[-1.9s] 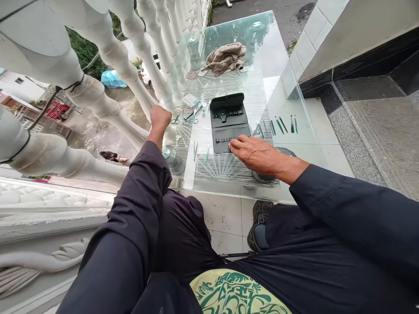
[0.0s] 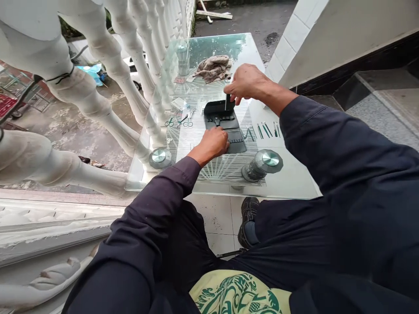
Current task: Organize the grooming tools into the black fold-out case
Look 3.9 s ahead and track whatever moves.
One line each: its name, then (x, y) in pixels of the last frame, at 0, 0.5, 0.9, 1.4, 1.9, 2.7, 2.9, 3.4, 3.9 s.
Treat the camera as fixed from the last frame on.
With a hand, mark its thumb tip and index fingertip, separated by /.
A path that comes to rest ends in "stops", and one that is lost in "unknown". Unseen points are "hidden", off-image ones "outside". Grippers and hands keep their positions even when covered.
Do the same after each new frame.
large nail clipper: (228, 101) (232, 107) (230, 109) (227, 111) (228, 110) (227, 110) (226, 111) (228, 112) (229, 117)
left hand: (225, 142)/(222, 142) (228, 133)/(230, 123) (227, 136)/(227, 124) (226, 136)/(226, 121) (224, 133)/(227, 117) stops
right hand: (224, 96)/(227, 101) (231, 102)/(232, 105) (231, 102)/(233, 105) (227, 102)/(227, 105) (225, 109)/(226, 110) (219, 111)/(222, 109) (222, 109)/(224, 108) (224, 109)/(226, 109) (224, 116)/(229, 116)

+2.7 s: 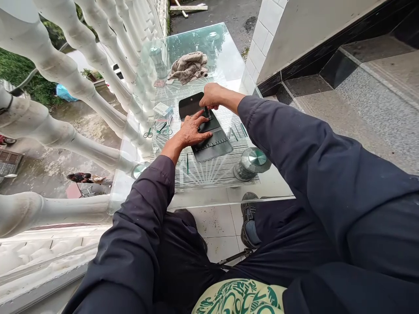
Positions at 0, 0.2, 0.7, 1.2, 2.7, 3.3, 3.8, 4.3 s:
large nail clipper: (208, 113) (207, 113) (209, 114) (211, 119) hidden (213, 122) stops
right hand: (200, 114)/(203, 111) (204, 111)/(205, 110) (205, 111)/(208, 111) (207, 118)/(212, 117) (168, 122)/(168, 119) (200, 106)/(208, 99) (200, 111)/(203, 106) (200, 112)/(204, 106)

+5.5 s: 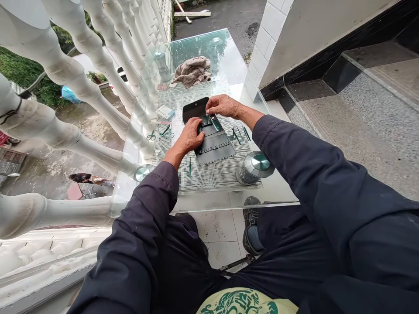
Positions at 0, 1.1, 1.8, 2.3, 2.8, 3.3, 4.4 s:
silver nail clipper: (212, 119) (211, 128) stops
left hand: (201, 134)/(205, 123) (204, 135)/(209, 124) (159, 134)/(162, 131) (145, 125)/(151, 120) (137, 142)/(142, 136) (147, 141)/(149, 137) (202, 116)/(196, 118)
right hand: (202, 116)/(207, 111) (211, 114)/(203, 115) (204, 111)/(203, 115) (216, 118)/(215, 122) (192, 140)/(188, 145) (199, 136)/(192, 138) (202, 118)/(200, 120)

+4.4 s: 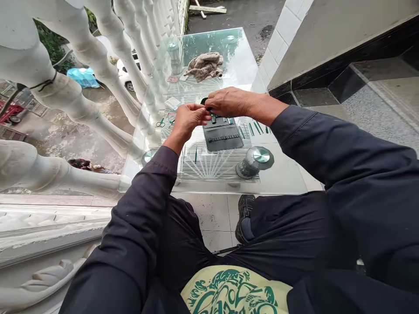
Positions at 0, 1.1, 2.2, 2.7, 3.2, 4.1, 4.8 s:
small silver nail clipper: (208, 109) (215, 115) (216, 103) (219, 109) (218, 110) (220, 113) (221, 116)
left hand: (211, 107)/(205, 109) (216, 117)/(216, 116) (220, 106)/(213, 103) (218, 113)/(216, 107) (218, 118)/(218, 111) (219, 121)/(221, 112) (216, 124)/(222, 116)
right hand: (210, 110)/(208, 112) (208, 117)/(214, 108) (210, 108)/(211, 98) (222, 109)/(220, 103) (221, 115)/(217, 100) (209, 119)/(216, 114) (218, 126)/(221, 117)

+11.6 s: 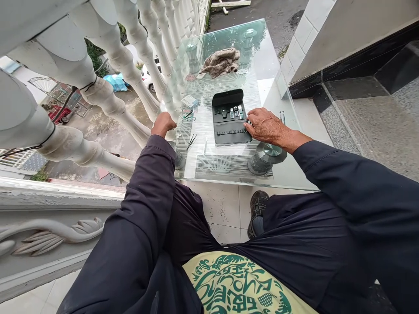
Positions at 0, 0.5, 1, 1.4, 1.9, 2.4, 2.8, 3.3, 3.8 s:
small grooming scissors: (175, 126) (174, 125) (175, 125) (176, 124) (176, 126) (177, 128) (196, 109) (230, 121) (231, 120)
left hand: (172, 132)/(172, 125) (168, 132)/(169, 125) (177, 131)/(173, 125) (176, 132)/(173, 125) (176, 133)/(175, 126) (180, 134)/(175, 125) (198, 114)/(195, 109) (233, 120)/(226, 114) (236, 119)/(229, 117)
right hand: (243, 125)/(242, 124) (244, 124)/(244, 124) (233, 124)/(227, 117) (230, 125)/(227, 122) (231, 126)/(229, 121) (233, 124)/(232, 123) (235, 115)/(233, 113) (234, 124)/(232, 125) (235, 121)/(232, 124)

